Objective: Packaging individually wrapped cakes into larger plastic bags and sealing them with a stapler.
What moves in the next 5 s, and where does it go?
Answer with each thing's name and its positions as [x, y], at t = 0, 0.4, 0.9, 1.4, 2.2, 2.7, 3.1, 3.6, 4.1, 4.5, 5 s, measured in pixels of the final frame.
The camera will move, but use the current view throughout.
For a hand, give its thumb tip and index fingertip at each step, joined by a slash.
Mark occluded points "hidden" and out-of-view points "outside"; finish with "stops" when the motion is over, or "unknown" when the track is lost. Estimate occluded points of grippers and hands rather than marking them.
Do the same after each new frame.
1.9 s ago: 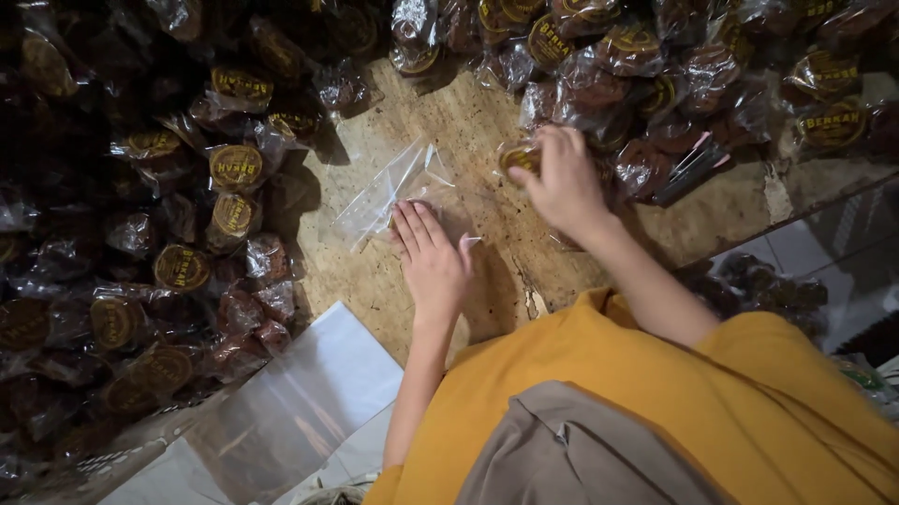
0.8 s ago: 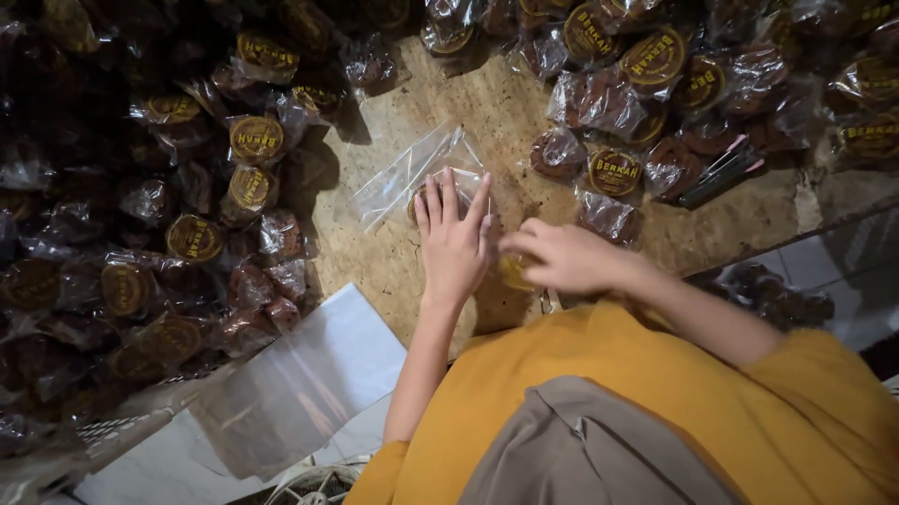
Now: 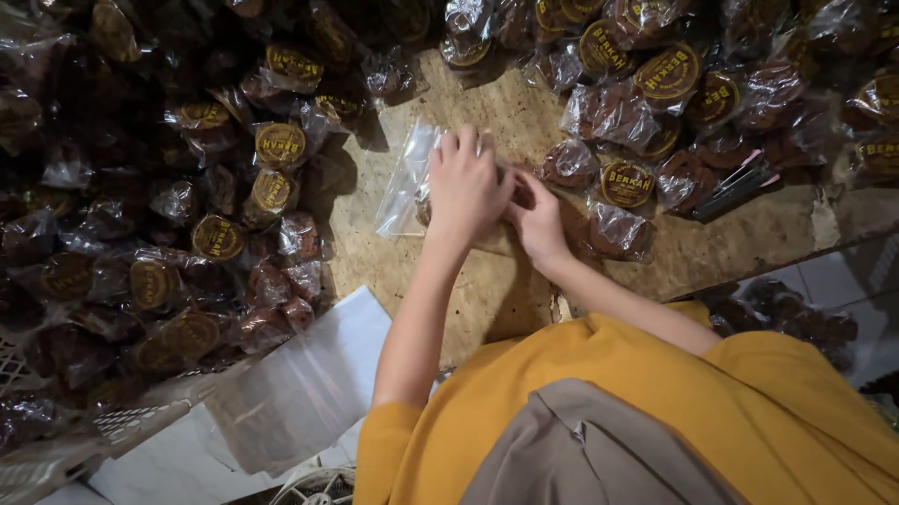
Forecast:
clear plastic bag: [428, 182] [432, 182] [424, 184] [424, 183] [440, 170] [421, 163] [434, 171] [431, 162] [421, 167] [415, 174] [437, 184]
wrapped brown cake with yellow label: [428, 205] [428, 205] hidden hidden [420, 183] [416, 187] [412, 191] [405, 198] stops
wrapped brown cake with yellow label: [482, 187] [464, 180] [457, 155] [442, 147] [421, 129] [434, 113] [435, 154] stops
wrapped brown cake with yellow label: [667, 76] [667, 76] [667, 76] [667, 76] [667, 76] [667, 76] [649, 94] [628, 115] [526, 232] [508, 250] [495, 213]
left hand: [512, 175]/[492, 146] [530, 188]/[526, 184] [458, 177]/[435, 142] [460, 176]/[445, 138] [386, 130]/[381, 110] [442, 183]/[414, 149] [472, 193]/[425, 151] [459, 203]/[480, 190] [466, 194]/[476, 179] [472, 214]/[467, 199] [465, 249]/[460, 210]
right hand: [491, 201]/[503, 173] [486, 200]/[487, 195] [482, 160]/[486, 179] [479, 190]/[473, 180] [472, 184]/[467, 181] [462, 206]/[463, 213] [611, 111]/[628, 74] [610, 127]/[637, 102] [540, 246]/[509, 221] [506, 224]/[489, 226] [493, 220]/[499, 181]

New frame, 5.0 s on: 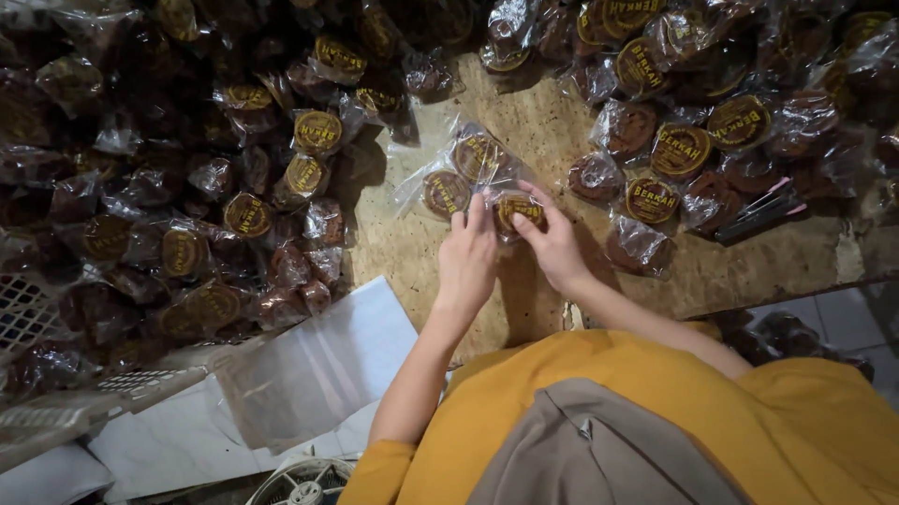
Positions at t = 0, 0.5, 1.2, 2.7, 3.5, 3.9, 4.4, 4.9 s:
clear plastic bag: [464, 180] [476, 190] [504, 207] [484, 204] [476, 197] [464, 196] [475, 201] [478, 196]
wrapped brown cake with yellow label: [445, 194] [445, 194] [445, 194] hidden hidden [401, 198] hidden hidden
wrapped brown cake with yellow label: [478, 156] [478, 156] [478, 156] [437, 160] [420, 150] stops
wrapped brown cake with yellow label: [518, 213] [511, 218] [491, 220] [472, 230] [462, 226] [465, 228] [464, 199] [460, 188]
left hand: [485, 246]/[484, 207] [542, 264]/[552, 244] [580, 277]/[589, 269] [447, 186]/[455, 156] [433, 186]/[438, 151] [396, 194]/[390, 163] [427, 199]/[422, 166] [464, 210]/[463, 174]
right hand: [515, 220]/[525, 183] [503, 222]/[515, 186] [492, 215]/[505, 166] [475, 237]/[458, 203] [463, 223]/[444, 173] [467, 228]/[439, 212] [463, 207]/[477, 175] [492, 239]/[502, 238]

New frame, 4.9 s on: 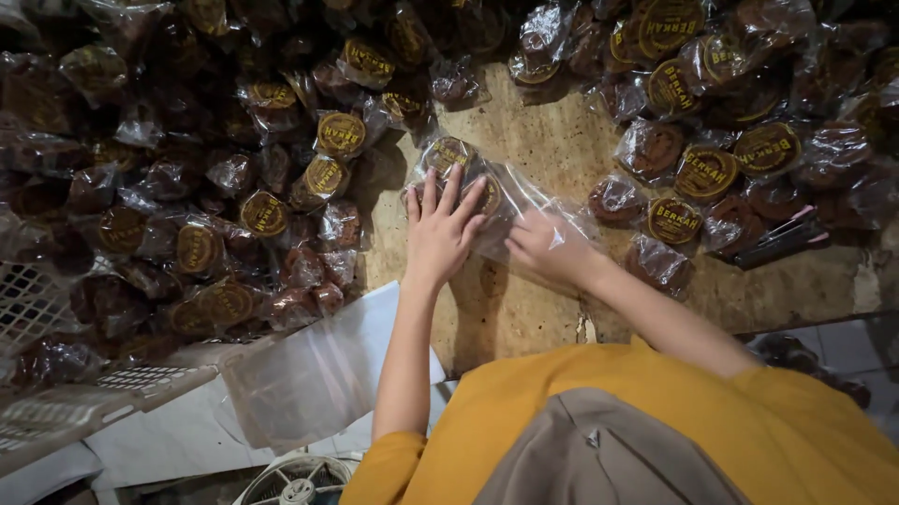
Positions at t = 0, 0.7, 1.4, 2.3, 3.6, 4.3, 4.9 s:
wrapped brown cake with yellow label: [480, 195] [475, 192] [451, 177] [472, 183] stops
wrapped brown cake with yellow label: [673, 220] [673, 220] [673, 220] [663, 237] [525, 237] [532, 210] [517, 177]
left hand: [485, 217]/[486, 181] [423, 193]/[415, 163] [435, 210]/[458, 176] [574, 240]/[574, 256] [589, 271]/[607, 246] [568, 268]/[529, 204] [575, 270]/[531, 201]
right hand: [509, 247]/[519, 247] [497, 234]/[500, 227] [495, 228]/[488, 220] [660, 252]/[664, 220] [554, 238]/[553, 227] [547, 255]/[554, 252] [531, 227]/[533, 220]

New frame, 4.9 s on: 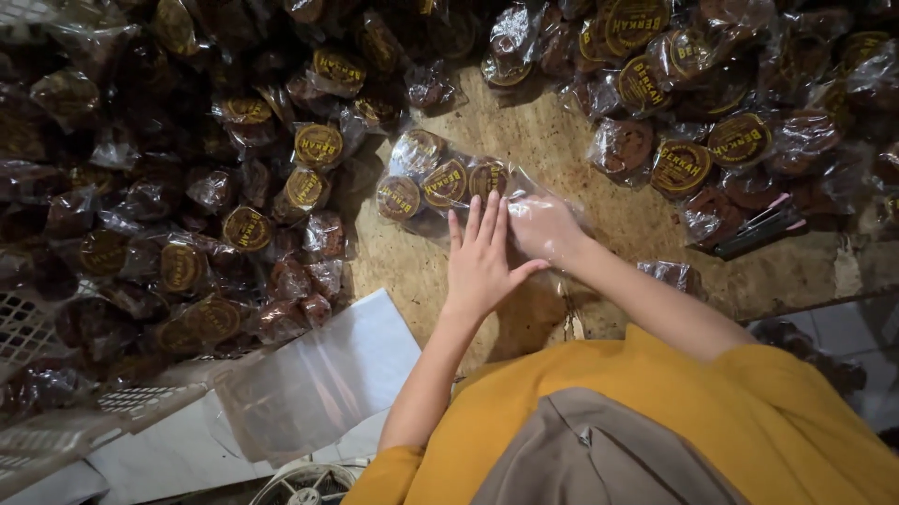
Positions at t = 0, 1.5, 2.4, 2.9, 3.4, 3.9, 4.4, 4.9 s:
clear plastic bag: [478, 194] [487, 203] [478, 205] [475, 204] [482, 212] [483, 206] [485, 202] [477, 208]
wrapped brown cake with yellow label: [680, 167] [670, 185] [605, 239] [519, 240] [500, 238] [496, 236] [468, 228] [469, 230]
left hand: [551, 269]/[504, 203] [551, 257]/[595, 239] [560, 271]/[576, 231] [545, 288]/[535, 289] [546, 300]/[523, 292] [558, 291]/[493, 229] [562, 293]/[493, 231] [559, 286]/[494, 228]
right hand: [510, 228]/[511, 220] [658, 206]/[681, 160] [603, 224]/[570, 216] [535, 254]/[548, 195] [540, 243]/[539, 239] [530, 254]/[535, 248] [521, 239]/[523, 236] [501, 194]/[512, 196]

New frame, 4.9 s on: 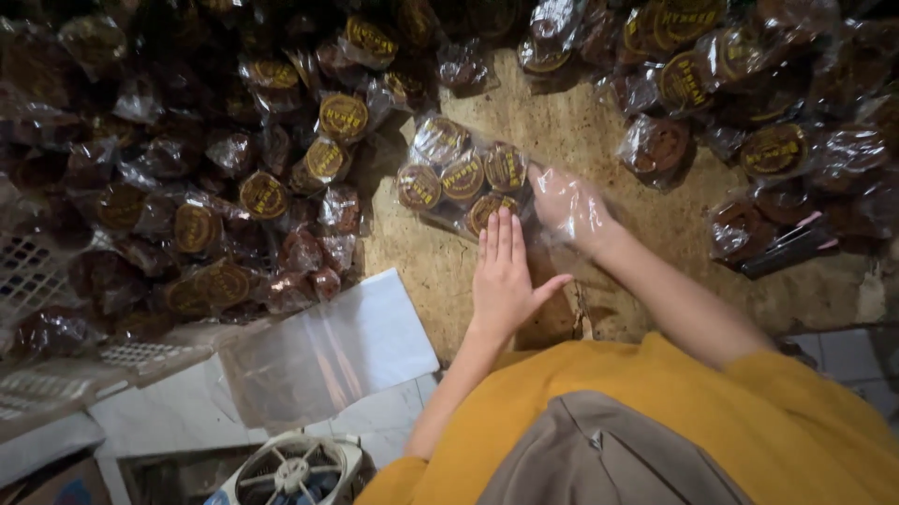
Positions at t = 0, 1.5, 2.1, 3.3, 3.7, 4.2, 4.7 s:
clear plastic bag: [499, 194] [559, 195] [549, 198] [551, 222] [563, 219] stops
left hand: [575, 281]/[515, 216] [532, 239]/[511, 181] [531, 209]/[527, 202] [548, 234]/[542, 210] [558, 224]/[545, 212] [540, 222]/[550, 200] [535, 219]/[550, 194]
right hand: [524, 182]/[535, 185] [672, 252]/[707, 183] [560, 174]/[551, 162] [570, 243]/[536, 213] [575, 218]/[597, 201] [567, 207]/[568, 191] [561, 232]/[551, 195]

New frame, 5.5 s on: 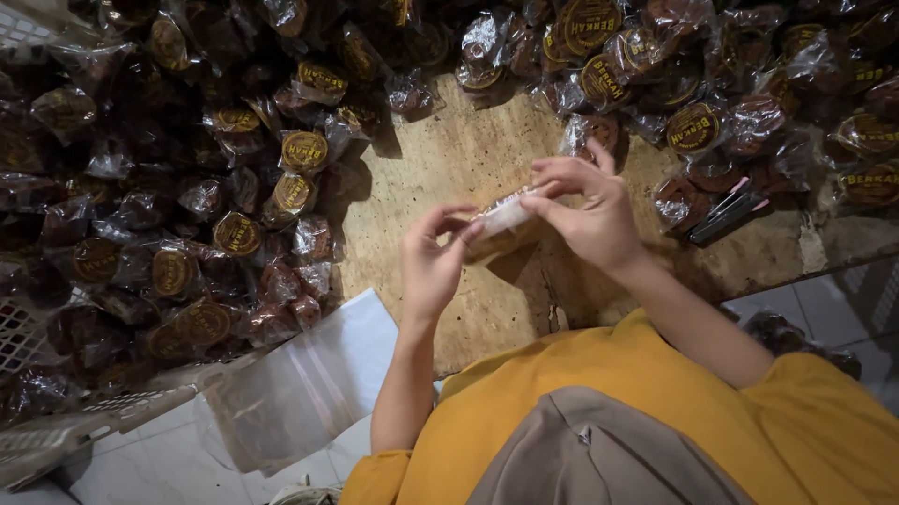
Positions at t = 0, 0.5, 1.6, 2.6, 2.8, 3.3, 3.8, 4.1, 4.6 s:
clear plastic bag: [506, 222] [494, 225] [510, 213] [497, 218] [487, 225] [503, 232] [505, 214] [696, 272] hidden
black and pink stapler: [728, 212] [728, 212] [682, 234] [530, 207] [518, 204] [503, 221] [578, 226] [603, 227] [603, 227]
left hand: [479, 227]/[478, 211] [466, 224]/[431, 181] [495, 238]/[488, 243] [507, 243]/[498, 235] [493, 255]/[489, 256] [527, 284]/[453, 264] [520, 229]/[495, 227] [541, 292]/[508, 248] [410, 344]/[376, 335]
right hand: [525, 208]/[529, 203] [503, 226]/[503, 206] [689, 239]/[686, 223] [499, 204]/[513, 211] [510, 224]/[497, 217] [527, 235]/[501, 226] [575, 250]/[571, 179] [727, 273]/[722, 215] unknown

